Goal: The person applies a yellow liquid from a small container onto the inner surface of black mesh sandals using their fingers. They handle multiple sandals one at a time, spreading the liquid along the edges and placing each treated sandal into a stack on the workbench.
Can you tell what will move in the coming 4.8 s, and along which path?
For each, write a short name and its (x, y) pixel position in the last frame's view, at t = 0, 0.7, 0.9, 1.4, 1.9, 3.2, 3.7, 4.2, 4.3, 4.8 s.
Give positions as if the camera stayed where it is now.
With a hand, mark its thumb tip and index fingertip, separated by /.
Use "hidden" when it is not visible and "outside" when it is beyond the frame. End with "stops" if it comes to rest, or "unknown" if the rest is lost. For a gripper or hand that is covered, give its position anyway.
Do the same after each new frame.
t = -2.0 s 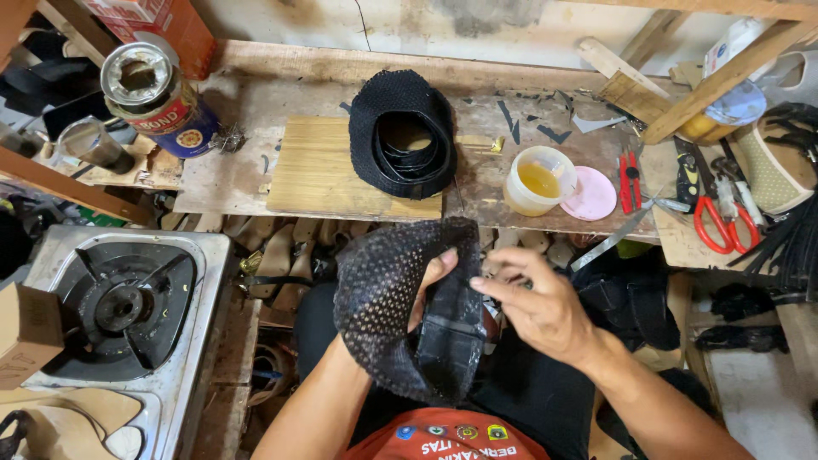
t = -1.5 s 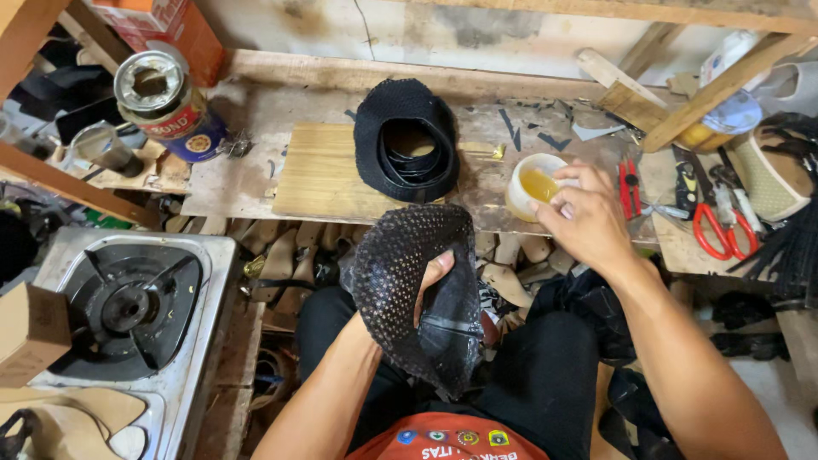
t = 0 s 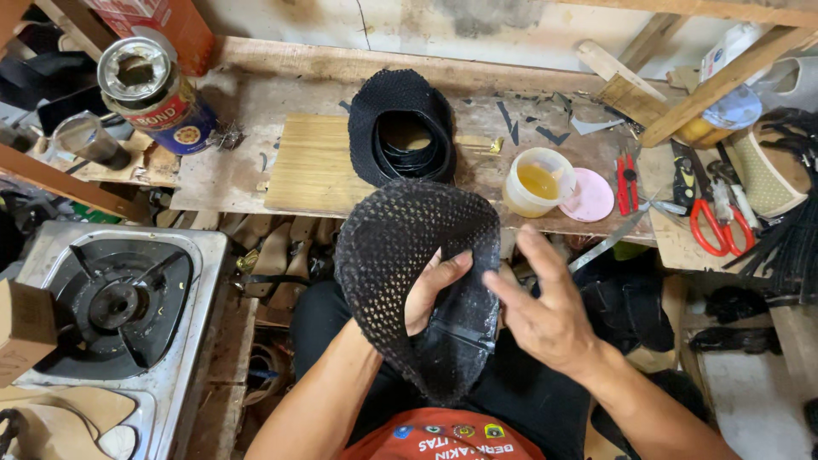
black mesh sandal upper: (417, 279) (434, 293) (436, 297) (392, 266) (446, 302) (400, 302) (641, 375) outside outside hidden
left hand: (467, 256)/(477, 238) (473, 262)/(487, 243) (469, 258)/(483, 241) (452, 243)/(469, 232) (466, 243)/(479, 235) (486, 284)/(493, 304) (384, 199)/(387, 201) unknown
right hand: (515, 298)/(493, 283) (513, 292)/(493, 282) (508, 307)/(488, 294) (512, 323)/(500, 314) (516, 310)/(499, 298) (499, 346)/(544, 286) (704, 459)/(788, 440) outside outside (602, 430)/(638, 430)

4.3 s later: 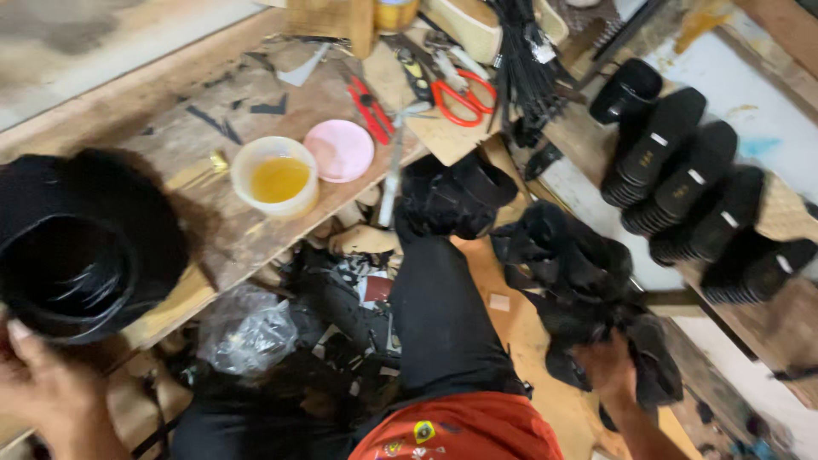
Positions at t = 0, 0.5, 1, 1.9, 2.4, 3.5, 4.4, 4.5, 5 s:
stack of black sandal uppers: (84, 245) (84, 245) (84, 245) (74, 229) (61, 243) (65, 252) (72, 253) (69, 252) (62, 240)
small plastic cup of yellow glue: (276, 178) (276, 178) (276, 178) (298, 168) (289, 172) (296, 169) stops
left hand: (36, 325)/(28, 311) (56, 304)/(41, 289) outside (137, 247)/(125, 260) (87, 277)/(103, 287) (70, 283)/(95, 299) (67, 278)/(96, 292) (67, 279)/(96, 292) (85, 271)/(107, 293)
right hand: (569, 342)/(605, 315) (516, 297)/(537, 272) (482, 233)/(487, 201) (321, 137)/(326, 86) (331, 154)/(334, 100) (349, 132)/(339, 101) (351, 120)/(336, 102) (351, 119)/(336, 102) (342, 123)/(331, 106)

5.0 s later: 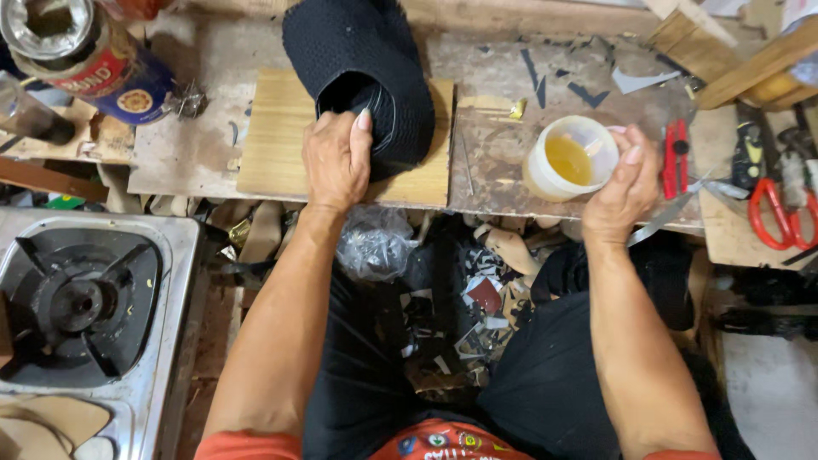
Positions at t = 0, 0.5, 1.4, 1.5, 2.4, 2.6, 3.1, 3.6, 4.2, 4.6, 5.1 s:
stack of black sandal uppers: (363, 82) (400, 80) (401, 86) stops
left hand: (366, 115)/(358, 140) (370, 92)/(371, 74) (342, 117)/(347, 105) (342, 118)/(347, 107) (335, 115)/(341, 120) (331, 116)/(337, 126) (337, 114)/(343, 123) (338, 119)/(345, 122) (340, 119)/(345, 120) (334, 119)/(342, 124) (284, 97)/(284, 70)

